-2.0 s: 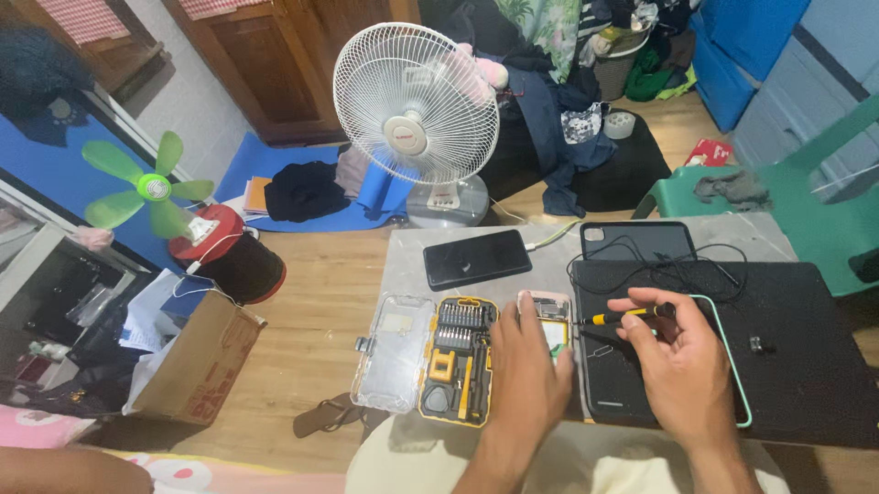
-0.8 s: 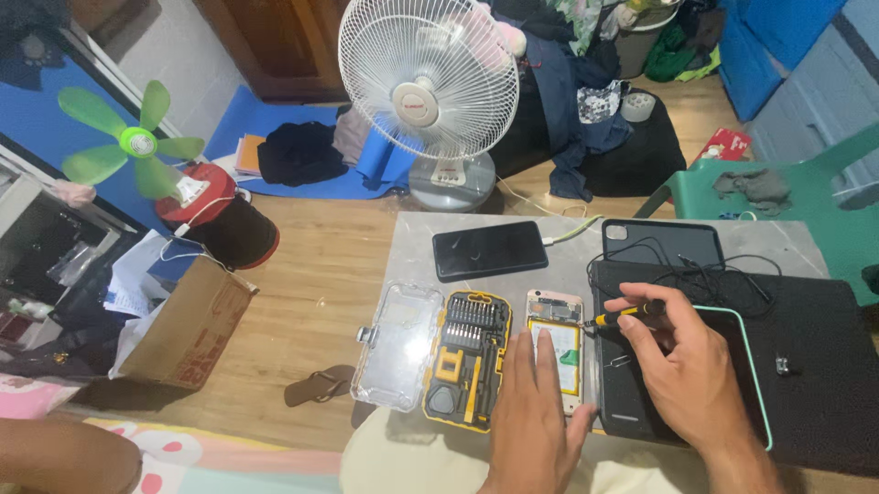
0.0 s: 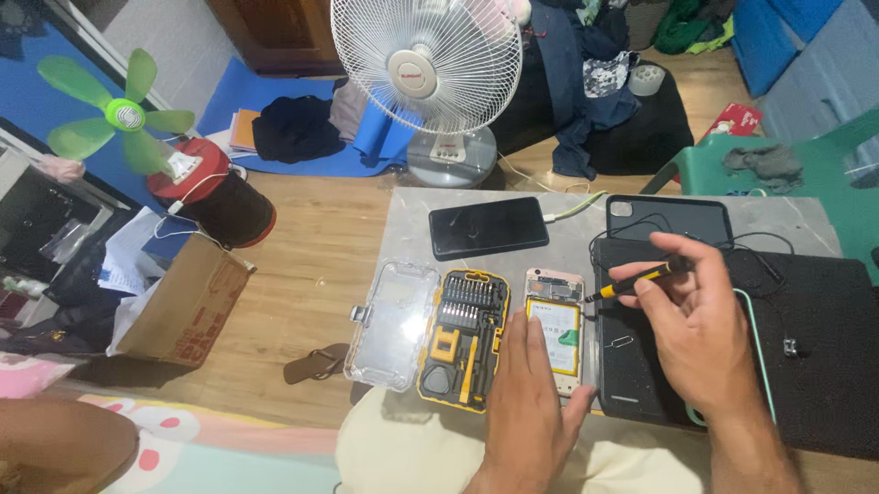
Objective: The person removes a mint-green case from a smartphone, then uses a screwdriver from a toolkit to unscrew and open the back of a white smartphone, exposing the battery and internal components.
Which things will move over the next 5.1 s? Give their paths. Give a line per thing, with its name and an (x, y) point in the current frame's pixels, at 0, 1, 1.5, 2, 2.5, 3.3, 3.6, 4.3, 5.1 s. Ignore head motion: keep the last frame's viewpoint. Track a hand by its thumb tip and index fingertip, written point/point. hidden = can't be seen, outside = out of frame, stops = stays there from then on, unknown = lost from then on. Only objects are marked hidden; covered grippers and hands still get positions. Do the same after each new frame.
white smartphone with exposed battery: (555, 331) (587, 352) (586, 357) (572, 371) (572, 371) (572, 371) (572, 371) (574, 358) (582, 358)
yellow and black screwdriver: (637, 280) (603, 369) (588, 369) (586, 361) (563, 325) (526, 314) (502, 314) (499, 324) (484, 323)
left hand: (586, 393)/(530, 320) (541, 398)/(531, 347) (543, 402)/(531, 345) (524, 370)/(524, 323) (512, 344)/(515, 313) (526, 332)/(519, 296) (522, 334)/(512, 314) (517, 329)/(514, 330) (493, 318)/(499, 323)
right hand: (641, 279)/(653, 240) (594, 380)/(615, 356) (581, 385)/(601, 358) (578, 373)/(596, 345) (555, 340)/(557, 310) (523, 338)/(517, 299) (554, 348)/(555, 301) (539, 409)/(547, 298) (541, 407)/(549, 299)

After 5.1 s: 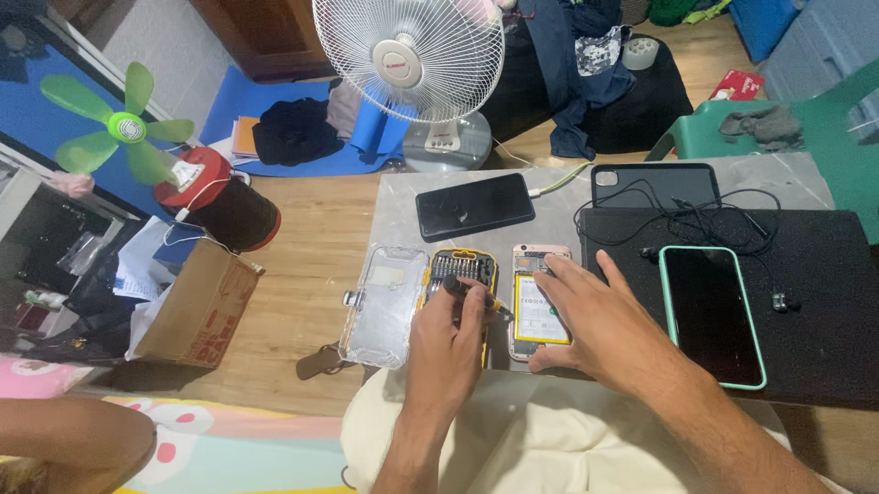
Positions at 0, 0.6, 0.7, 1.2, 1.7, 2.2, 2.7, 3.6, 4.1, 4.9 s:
white smartphone with exposed battery: (537, 305) (538, 306) (538, 306) (538, 306) (538, 305) (544, 312) (540, 306) (538, 308) (553, 316) (547, 292)
yellow and black screwdriver: (470, 295) (469, 297) (470, 295) (480, 286) (480, 280) (528, 272) (483, 278) (484, 278) (528, 252) (609, 244)
left hand: (477, 289)/(486, 295) (460, 285)/(472, 291) (465, 286)/(476, 288) (490, 282)/(490, 287) (493, 278)/(490, 282) (531, 286)/(524, 276) (496, 280)/(493, 281) (498, 281)/(495, 278) (533, 271)/(536, 218) (571, 355)/(525, 275)
right hand: (533, 375)/(537, 271) (535, 378)/(538, 272) (534, 377)/(537, 273) (533, 377)/(535, 275) (531, 377)/(535, 274) (536, 371)/(533, 274) (535, 376)/(535, 275) (535, 376)/(531, 271) (547, 269)/(543, 205) (592, 267)/(608, 248)

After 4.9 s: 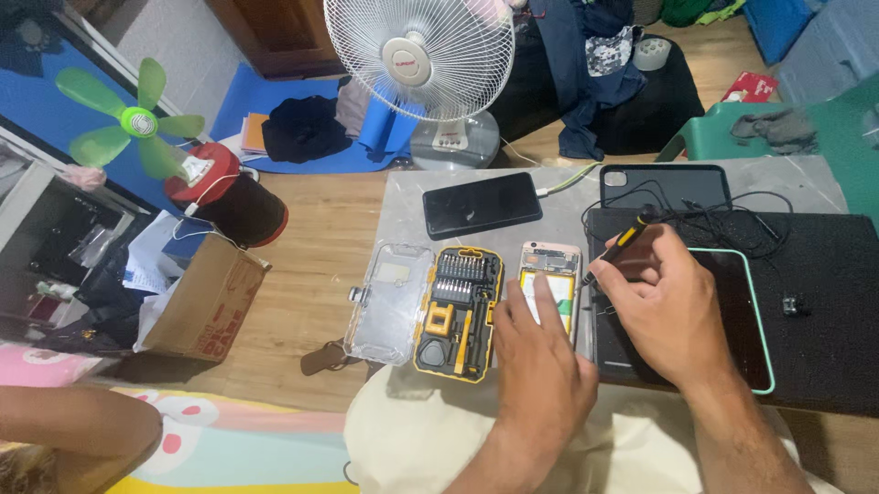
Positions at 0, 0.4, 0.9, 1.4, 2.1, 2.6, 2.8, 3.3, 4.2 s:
white smartphone with exposed battery: (554, 292) (555, 287) (557, 287) (557, 288) (527, 258) (534, 260) (535, 260) (533, 258) (525, 257)
yellow and black screwdriver: (618, 246) (616, 264) (602, 266) (587, 264) (562, 255) (617, 274) (594, 285) (601, 291) (594, 301)
left hand: (576, 356)/(532, 275) (573, 332)/(507, 247) (571, 334)/(507, 251) (582, 346)/(518, 259) (550, 295)/(535, 233) (496, 256)/(556, 236) (492, 257)/(550, 234) (484, 258)/(546, 239) (479, 262)/(537, 238)
right hand: (600, 268)/(616, 249) (612, 285)/(605, 274) (592, 281)/(602, 280) (579, 284)/(596, 269) (572, 279)/(585, 259) (573, 304)/(605, 283) (550, 335)/(580, 281) (559, 322)/(593, 286) (573, 323)/(582, 312)

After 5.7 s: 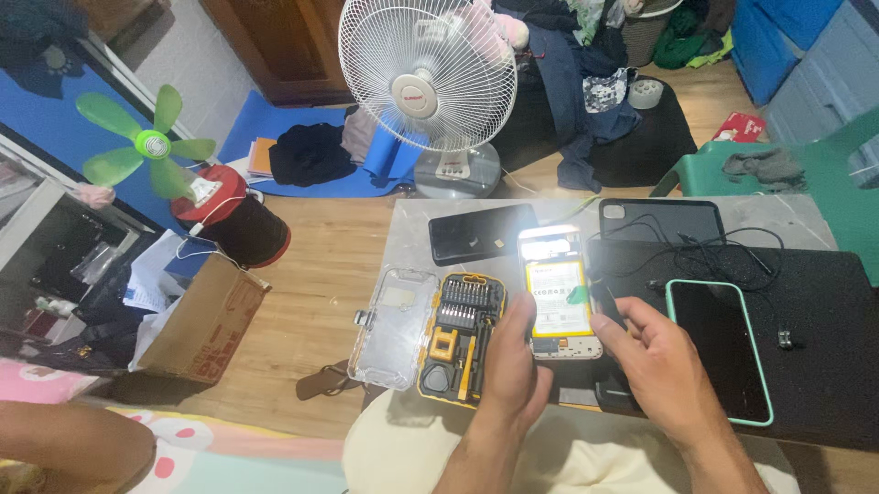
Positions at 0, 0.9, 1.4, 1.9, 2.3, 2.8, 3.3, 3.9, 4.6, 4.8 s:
yellow and black screwdriver: (608, 306) (621, 256) (615, 243) (656, 285) (661, 292) (655, 282) (644, 283) (661, 303) (660, 329) (658, 332)
right hand: (599, 321)/(591, 323) (618, 274)/(597, 277) (612, 256)/(593, 255) (637, 287)/(640, 270) (636, 296)/(639, 283) (631, 282)/(637, 275) (618, 287)/(627, 275) (641, 303)/(648, 292) (639, 330)/(641, 319) (636, 335)/(639, 325)

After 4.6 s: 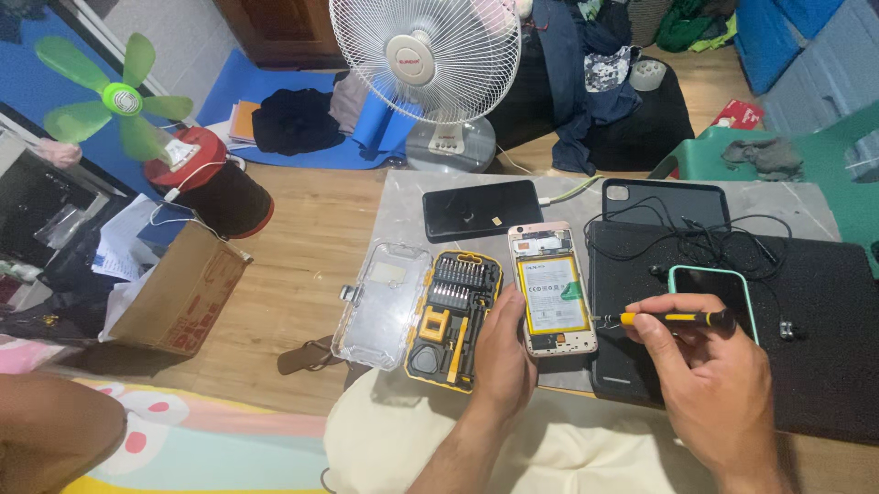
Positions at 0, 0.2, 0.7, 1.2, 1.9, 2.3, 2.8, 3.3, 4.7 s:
white smartphone with exposed battery: (552, 288) (552, 289) (546, 279) (552, 243) (575, 317) (571, 310) stops
yellow and black screwdriver: (666, 318) (663, 321) (681, 321) (629, 309) (647, 255) (675, 257) (680, 270) stops
left hand: (511, 293)/(538, 272) (511, 292)/(540, 273) (508, 294)/(531, 274) (539, 274)/(553, 254) (515, 288)/(566, 297) (530, 316)/(559, 291) (529, 308)/(558, 291) stops
right hand: (644, 319)/(646, 307) (640, 323)/(643, 313) (686, 314)/(672, 309) (637, 296)/(608, 285) (635, 269)/(613, 271) (665, 249)/(654, 239) (671, 268)/(664, 258) (661, 267)/(659, 258) (680, 268)/(669, 261)

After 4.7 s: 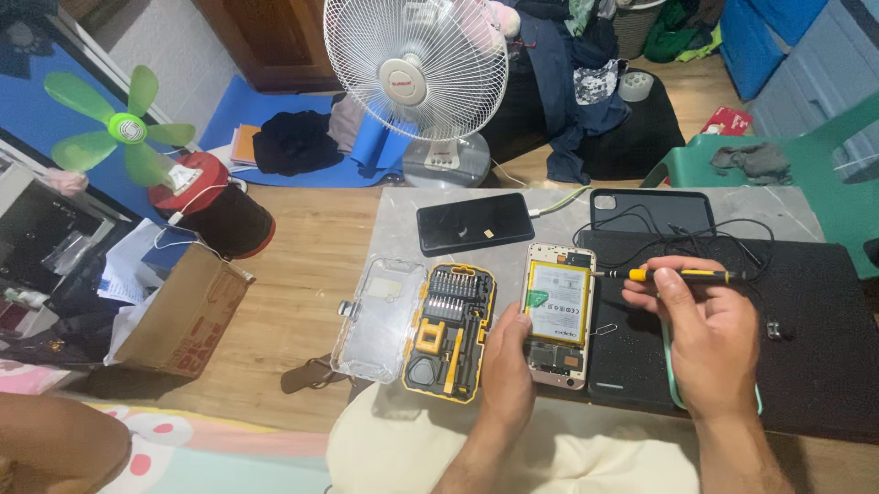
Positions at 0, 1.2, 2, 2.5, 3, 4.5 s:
yellow and black screwdriver: (668, 276) (667, 279) (669, 279) (672, 278) (672, 278) (654, 292)
right hand: (664, 273)/(653, 266) (656, 279)/(650, 272) (662, 278)/(651, 271) (668, 277)/(654, 272) (669, 276)/(657, 270) (637, 294)/(636, 284)

